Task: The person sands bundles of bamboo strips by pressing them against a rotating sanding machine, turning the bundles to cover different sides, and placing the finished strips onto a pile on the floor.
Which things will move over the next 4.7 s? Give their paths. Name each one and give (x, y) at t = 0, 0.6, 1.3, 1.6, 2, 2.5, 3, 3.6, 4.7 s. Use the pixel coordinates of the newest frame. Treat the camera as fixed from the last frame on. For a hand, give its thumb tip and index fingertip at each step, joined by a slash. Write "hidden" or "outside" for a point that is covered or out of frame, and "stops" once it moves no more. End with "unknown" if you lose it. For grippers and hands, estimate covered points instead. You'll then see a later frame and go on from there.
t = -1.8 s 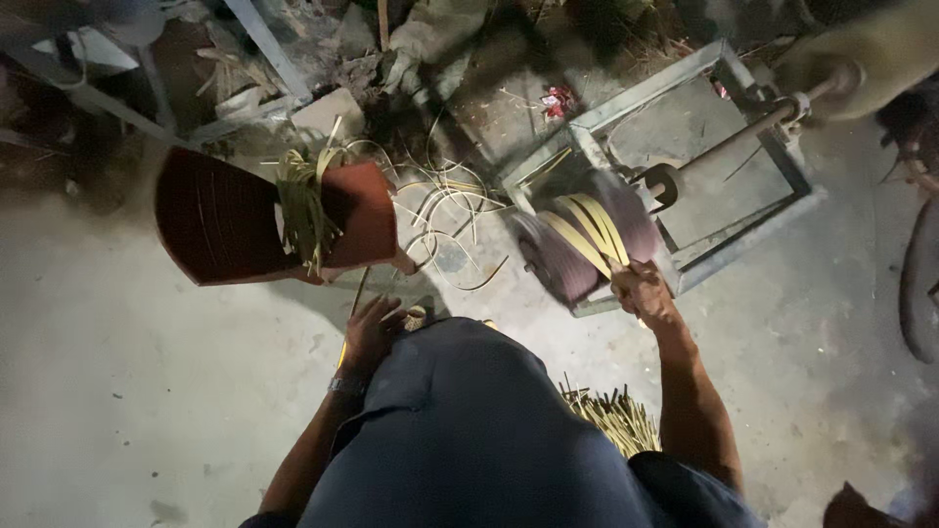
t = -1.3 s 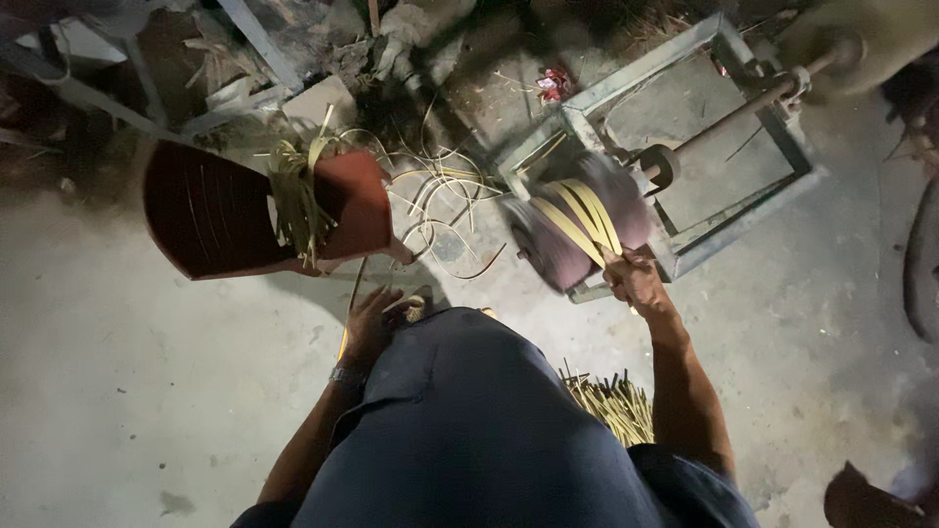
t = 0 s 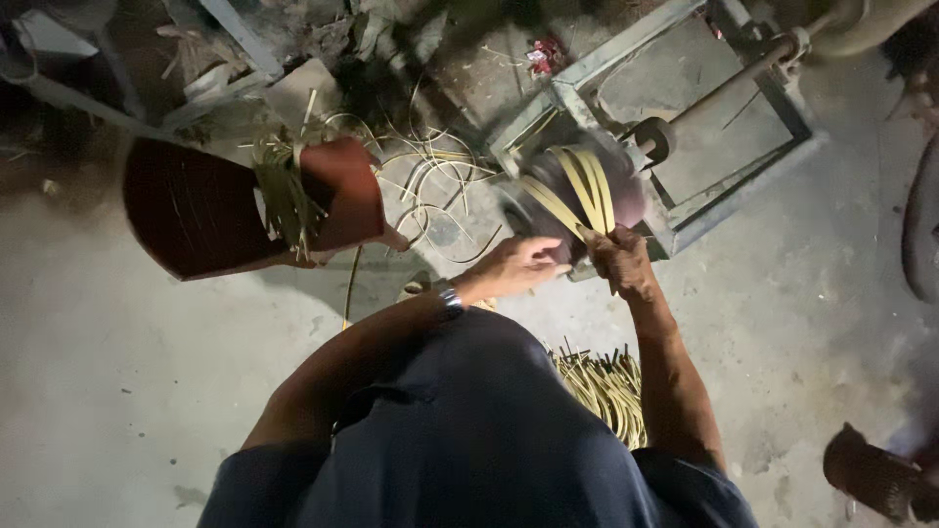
bundle of curved bamboo strips: (578, 188) (546, 189) (524, 225) (506, 147) (424, 115) (415, 99) (416, 142) (483, 129) (533, 165)
left hand: (551, 272)/(548, 246) (514, 242)/(513, 210) (501, 273)/(499, 218) (503, 194)/(511, 184) (404, 26)/(423, 40) (368, 19)/(379, 35) (376, 61)/(413, 77) (464, 134)/(475, 137) (529, 160)/(534, 153)
right hand: (588, 230)/(592, 245) (566, 228)/(569, 239) (575, 256)/(550, 215) (584, 177)/(589, 94) (463, 274)/(456, 203) (436, 272)/(437, 215) (466, 233)/(480, 212) (493, 248)/(493, 250) (551, 244)/(539, 258)

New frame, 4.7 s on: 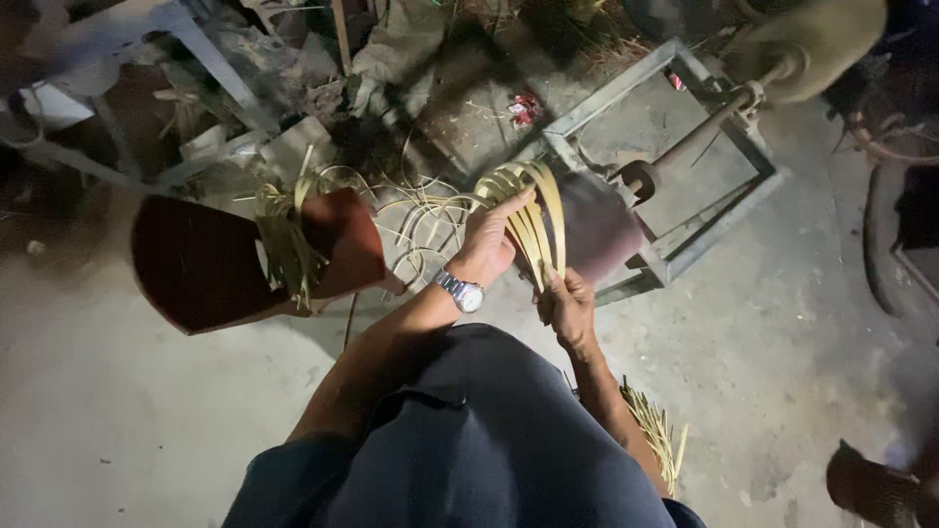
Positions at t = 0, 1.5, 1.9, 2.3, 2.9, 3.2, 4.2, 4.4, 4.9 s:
bundle of curved bamboo strips: (528, 198) (548, 229) (548, 238) (554, 230) (548, 237) (555, 224) (580, 195) (573, 204) (560, 216)
left hand: (525, 194)/(528, 188) (394, 341)/(390, 330) (395, 339)/(386, 325) (383, 347)/(374, 331) (389, 338)/(379, 318) (363, 316)/(368, 313) (530, 234)/(511, 229) (512, 245)/(504, 244) (498, 230)/(485, 232)
right hand: (550, 269)/(540, 283) (589, 279)/(573, 275) (570, 267)/(574, 289) (576, 264)/(580, 283) (571, 266)/(578, 292) (576, 265)/(580, 281) (640, 277)/(624, 280) (611, 278)/(611, 296) (583, 287)/(580, 307)

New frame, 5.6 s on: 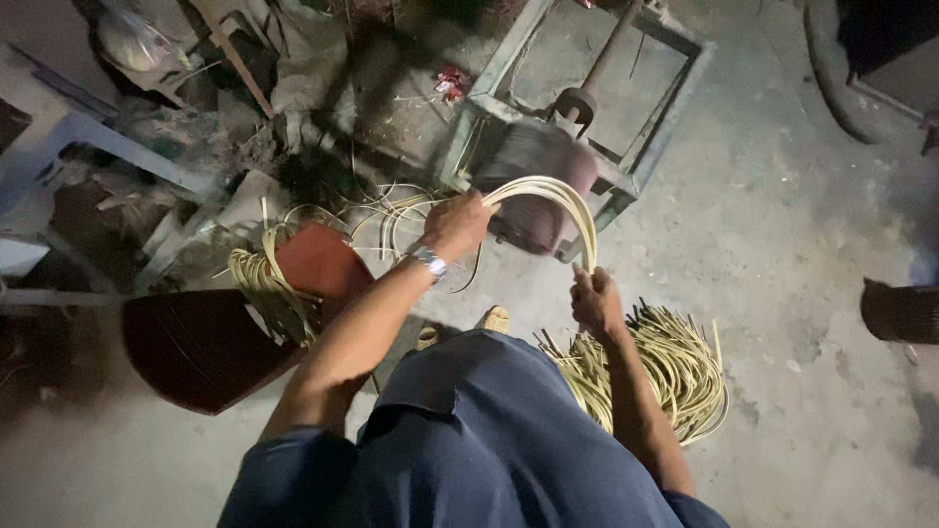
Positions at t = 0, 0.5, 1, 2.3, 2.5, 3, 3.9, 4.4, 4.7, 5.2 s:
bundle of curved bamboo strips: (543, 186) (468, 115) (479, 144) (512, 174) (525, 179) (564, 179) (522, 113) (502, 146) (534, 179) (640, 245)
left hand: (492, 202)/(471, 206) (452, 240)/(442, 241) (434, 233)/(416, 212) (445, 213)/(436, 210) (466, 206)/(450, 202) (533, 198)/(490, 150) (491, 227)/(481, 234) (467, 248)/(470, 224) (501, 264)/(507, 245) (562, 321)/(561, 316)
right hand: (576, 266)/(579, 280) (520, 235)/(530, 207) (521, 216)/(515, 220) (556, 228)/(556, 260) (571, 235)/(562, 265) (596, 253)/(576, 273) (545, 201)/(555, 180) (508, 187)/(501, 192) (549, 215)/(539, 225) (631, 289)/(617, 296)

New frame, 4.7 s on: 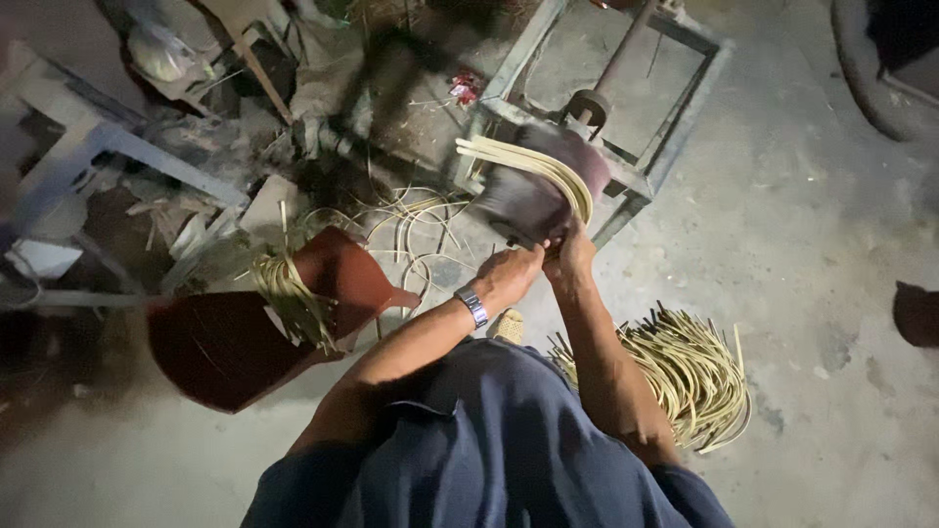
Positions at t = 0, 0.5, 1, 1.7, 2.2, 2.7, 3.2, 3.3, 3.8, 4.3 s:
bundle of curved bamboo strips: (563, 176) (675, 242) (656, 203) (519, 178) (619, 171) (569, 191) (572, 210) (593, 232) (612, 116) (646, 198)
left hand: (531, 262)/(537, 243) (593, 319)/(591, 314) (563, 268)/(558, 262) (487, 253)/(484, 238) (557, 277)/(555, 254) (468, 294)/(463, 279) (444, 326)/(438, 312) (448, 310)/(439, 303) (445, 258)/(434, 239) (390, 297)/(387, 287)
right hand: (578, 212)/(568, 223) (666, 287)/(651, 294) (594, 198)/(580, 206) (516, 192)/(515, 203) (600, 206)/(590, 216) (598, 193)/(596, 180) (624, 204)/(618, 201) (636, 221)/(626, 219) (588, 203)/(588, 199) (628, 177)/(614, 184)

